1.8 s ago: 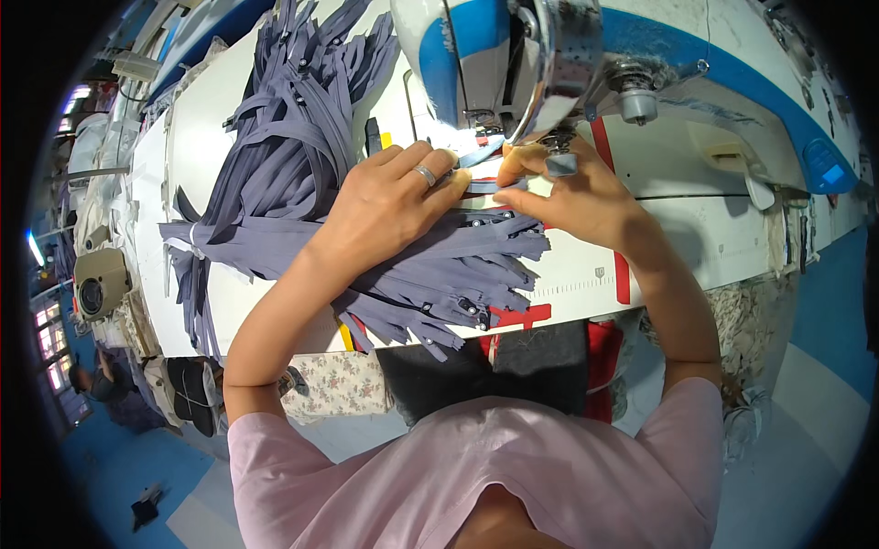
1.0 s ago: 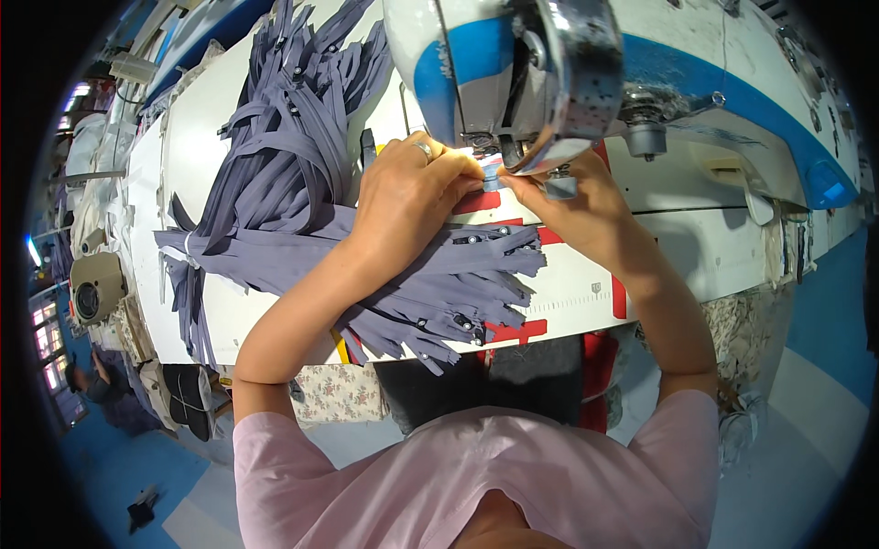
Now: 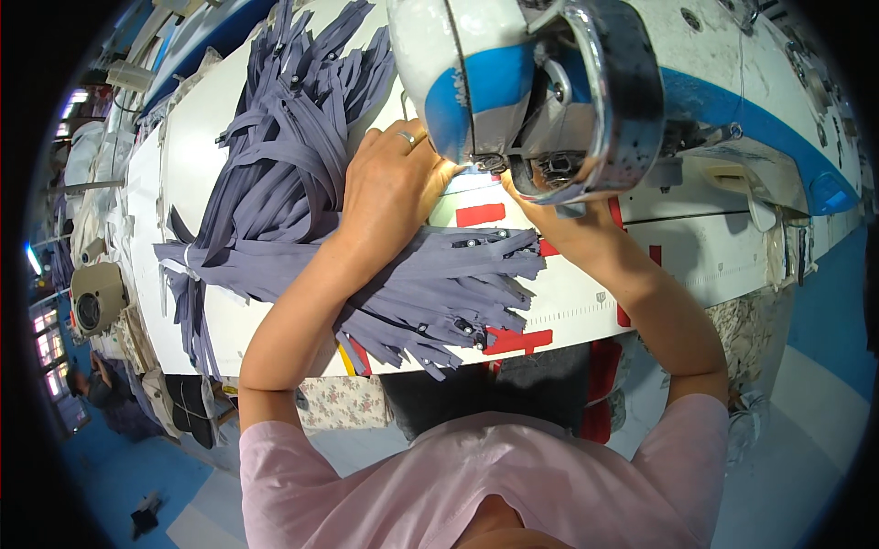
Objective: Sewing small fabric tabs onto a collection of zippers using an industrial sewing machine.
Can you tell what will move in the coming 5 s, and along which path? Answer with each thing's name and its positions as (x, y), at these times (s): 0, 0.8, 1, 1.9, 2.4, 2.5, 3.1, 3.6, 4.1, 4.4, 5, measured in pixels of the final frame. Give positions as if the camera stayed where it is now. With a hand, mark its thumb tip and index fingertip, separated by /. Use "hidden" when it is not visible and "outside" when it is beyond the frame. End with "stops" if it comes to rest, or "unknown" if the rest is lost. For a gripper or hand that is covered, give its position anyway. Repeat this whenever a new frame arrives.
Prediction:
left hand: (449, 174)/(432, 163) (445, 175)/(434, 168) (448, 175)/(440, 164) (445, 172)/(435, 162) (445, 171)/(437, 159) (448, 169)/(437, 160) (454, 171)/(447, 146) (403, 182)/(404, 169) (398, 202)/(403, 185) (417, 229)/(429, 212) (434, 194)/(448, 178)
right hand: (516, 186)/(510, 171) (525, 184)/(512, 170) (536, 184)/(521, 171) (540, 184)/(527, 181) (539, 186)/(524, 174) (540, 190)/(525, 178) (540, 181)/(527, 171) (496, 265)/(504, 237) (507, 186)/(505, 189) (499, 211)/(507, 187) (496, 205)/(506, 195)

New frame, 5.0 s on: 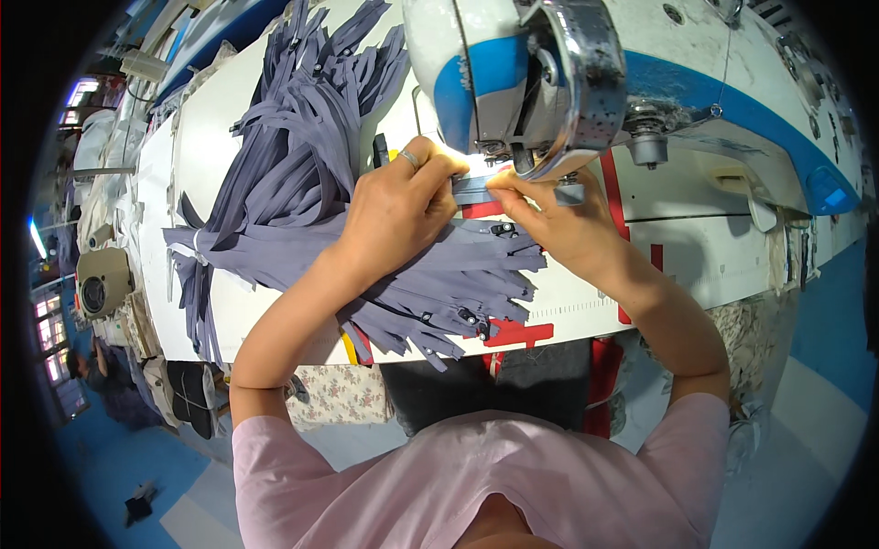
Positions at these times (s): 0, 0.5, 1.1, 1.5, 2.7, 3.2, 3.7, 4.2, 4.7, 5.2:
gray-purple zipper: (471, 189) (477, 177) (486, 172) (486, 175) (477, 164) hidden hidden hidden hidden hidden
left hand: (442, 187)/(456, 171) (446, 186)/(449, 174) (468, 183)/(459, 172) (468, 186)/(463, 174) (463, 165)/(453, 154) (458, 168)/(456, 148) (454, 172)/(455, 147) (459, 168)/(457, 144) (458, 166)/(457, 141) (458, 173)/(454, 149)
right hand: (501, 200)/(511, 191) (513, 190)/(518, 182) (544, 188)/(507, 160) (532, 198)/(512, 165) (534, 170)/(530, 167) (549, 172)/(532, 165) (545, 181)/(532, 178) (554, 183)/(525, 168) stops

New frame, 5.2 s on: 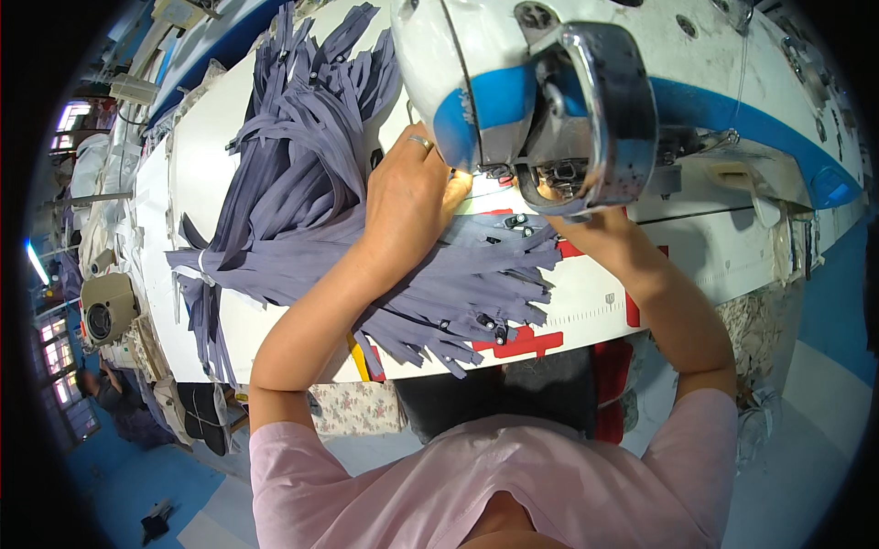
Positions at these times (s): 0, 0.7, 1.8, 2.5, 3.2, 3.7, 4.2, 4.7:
gray-purple zipper: hidden (481, 234) (457, 190) (470, 184) (469, 188) (484, 188) (448, 177) (447, 177)
left hand: (456, 184)/(451, 160) (449, 238)/(458, 213) (448, 187)/(434, 168) (448, 175)/(430, 171) (445, 178)/(432, 168) (465, 192)/(453, 185) (464, 182)/(448, 171) (459, 180)/(452, 162)
right hand: (552, 188)/(529, 177) (523, 263)/(531, 233) (508, 207)/(517, 186) (511, 204)/(515, 183) (507, 200)/(515, 181) (539, 191)/(508, 166) (526, 193)/(518, 178) (540, 179)/(525, 178)

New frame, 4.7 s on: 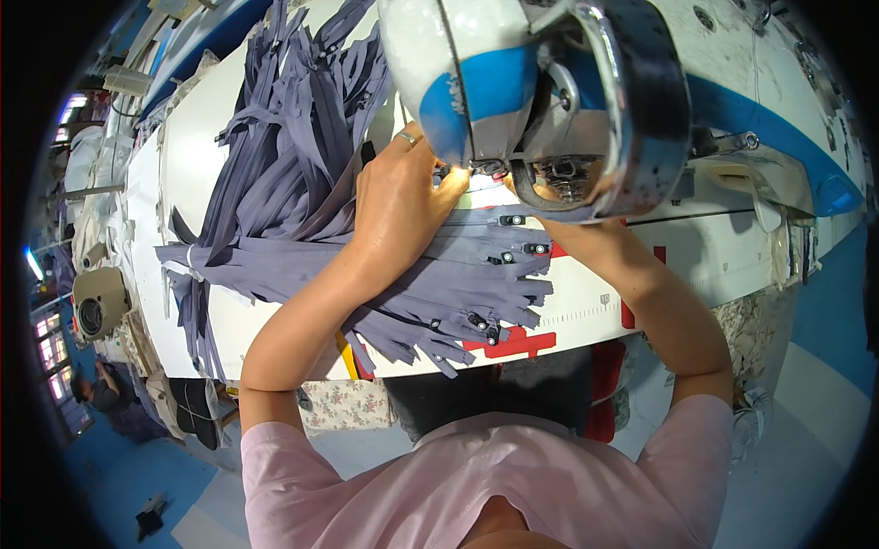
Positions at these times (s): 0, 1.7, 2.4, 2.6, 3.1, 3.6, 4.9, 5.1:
left hand: (453, 175)/(446, 156) (452, 180)/(429, 158) (454, 181)/(432, 162) (452, 179)/(431, 157) (450, 178)/(428, 158) (450, 173)/(430, 153) (476, 213)/(462, 186) (467, 208)/(452, 189)
right hand: (536, 175)/(521, 175) (537, 170)/(512, 161) (535, 169)/(506, 147) (533, 175)/(511, 157) (536, 175)/(519, 168) (538, 173)/(528, 173) (509, 199)/(523, 190) (508, 198)/(521, 188)

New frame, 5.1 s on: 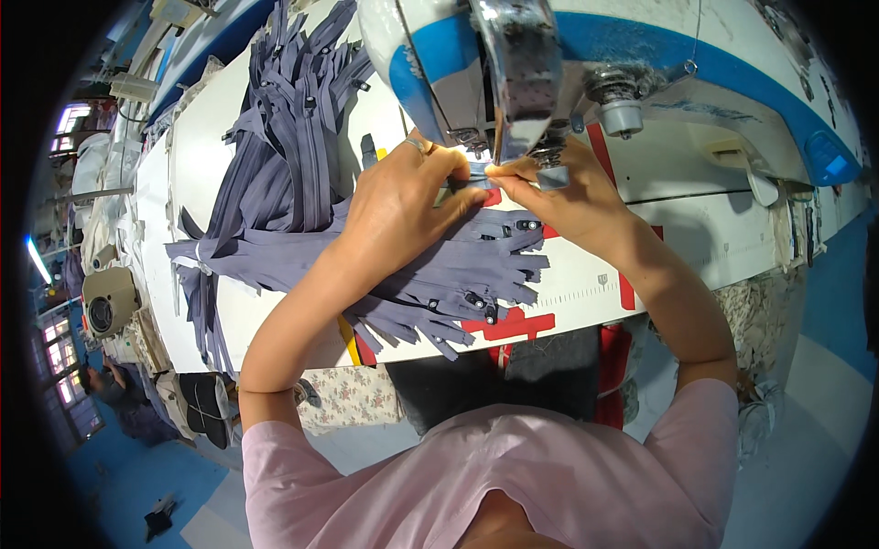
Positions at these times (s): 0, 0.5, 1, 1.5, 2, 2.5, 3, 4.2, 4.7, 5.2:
gray-purple zipper: (477, 173) (485, 173) (473, 165) (461, 156) (432, 153) (432, 154) hidden hidden hidden (373, 103)
left hand: (464, 194)/(449, 177) (467, 185)/(464, 173) (461, 174)/(447, 169) (447, 161)/(439, 143) (441, 161)/(435, 144) (442, 165)/(437, 147) (444, 164)/(438, 147) (445, 166)/(432, 145) (447, 167)/(428, 146) (357, 123)/(361, 105)
right hand: (505, 184)/(516, 174) (511, 184)/(512, 170) (508, 181)/(506, 164) (520, 171)/(501, 142) (534, 160)/(514, 156) (524, 160)/(516, 161) (529, 163)/(517, 165) (532, 162)/(511, 154) (531, 170)/(523, 167) (512, 220)/(533, 207)

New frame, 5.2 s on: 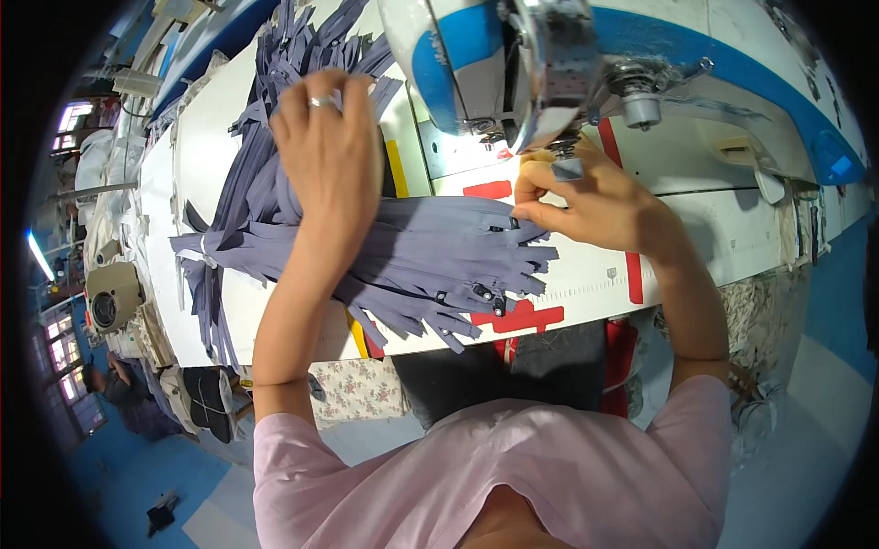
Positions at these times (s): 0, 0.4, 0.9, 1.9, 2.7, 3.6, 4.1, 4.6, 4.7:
gray-purple zipper: hidden (486, 177) (488, 170) (490, 166) (495, 171) (451, 150) (441, 146) stops
left hand: (366, 114)/(370, 96) (472, 173)/(453, 163) (479, 184)/(472, 162) (485, 173)/(468, 165) (478, 182)/(472, 172) (470, 158)/(459, 135) (466, 156)/(455, 135) (459, 158)/(457, 134) (458, 159)/(456, 134)
right hand: (522, 213)/(543, 199) (514, 174)/(515, 156) (513, 173)/(510, 154) (514, 185)/(520, 171) (519, 180)/(527, 168) (511, 175)/(513, 141) (508, 167)/(511, 154) (542, 155)/(536, 156) (545, 153)/(535, 153)

